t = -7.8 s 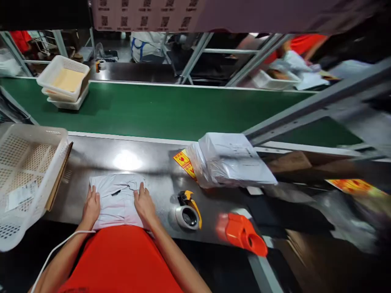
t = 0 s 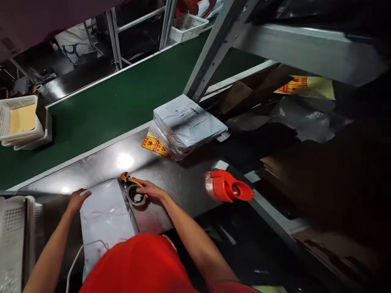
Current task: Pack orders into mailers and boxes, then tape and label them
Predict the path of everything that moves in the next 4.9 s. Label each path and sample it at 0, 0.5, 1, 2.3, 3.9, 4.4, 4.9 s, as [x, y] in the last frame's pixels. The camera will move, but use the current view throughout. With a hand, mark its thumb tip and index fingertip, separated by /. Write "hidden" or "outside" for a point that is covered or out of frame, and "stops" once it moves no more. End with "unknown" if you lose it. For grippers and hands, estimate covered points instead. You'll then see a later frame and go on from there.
white plastic mailer package: [107, 220] [99, 219] [92, 218] [87, 191] [96, 195] [113, 201] [100, 211]
yellow tape dispenser with roll: [134, 190] [162, 228] [132, 215] hidden hidden hidden [124, 218]
right hand: [137, 189]/[130, 178] [164, 223]/[152, 212] [131, 210]/[127, 198] unknown

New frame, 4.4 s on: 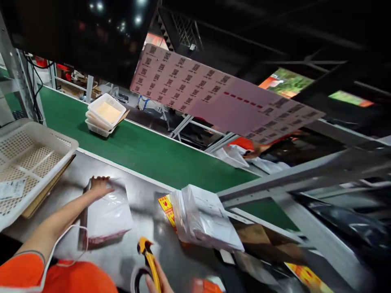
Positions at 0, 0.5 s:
left hand: [112, 188]/[110, 178] [118, 205]/[112, 215]

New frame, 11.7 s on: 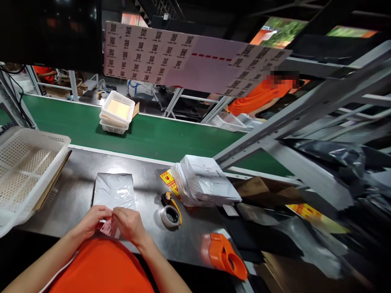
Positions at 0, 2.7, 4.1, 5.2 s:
printed shipping label: [110, 226] [109, 225] [117, 210] [122, 226]
left hand: [114, 216]/[112, 217] [116, 209]/[115, 215] [111, 202]/[108, 204] [118, 212]/[119, 218]
right hand: [115, 214]/[112, 216] [118, 211]/[114, 210] [136, 201]/[134, 197] [121, 211]/[117, 210]

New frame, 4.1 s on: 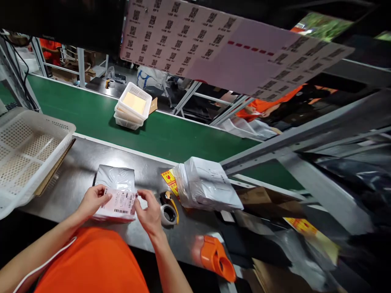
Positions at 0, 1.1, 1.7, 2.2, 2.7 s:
printed shipping label: [118, 203] [121, 220] [122, 222] [120, 221] [117, 220]
left hand: [112, 195]/[109, 196] [119, 206]/[119, 210] [120, 205]/[120, 209] [124, 205]/[120, 213] [112, 213]/[111, 216]
right hand: [137, 197]/[136, 193] [122, 204]/[118, 203] [121, 206]/[117, 204] [121, 207]/[119, 207] [125, 228]/[123, 230]

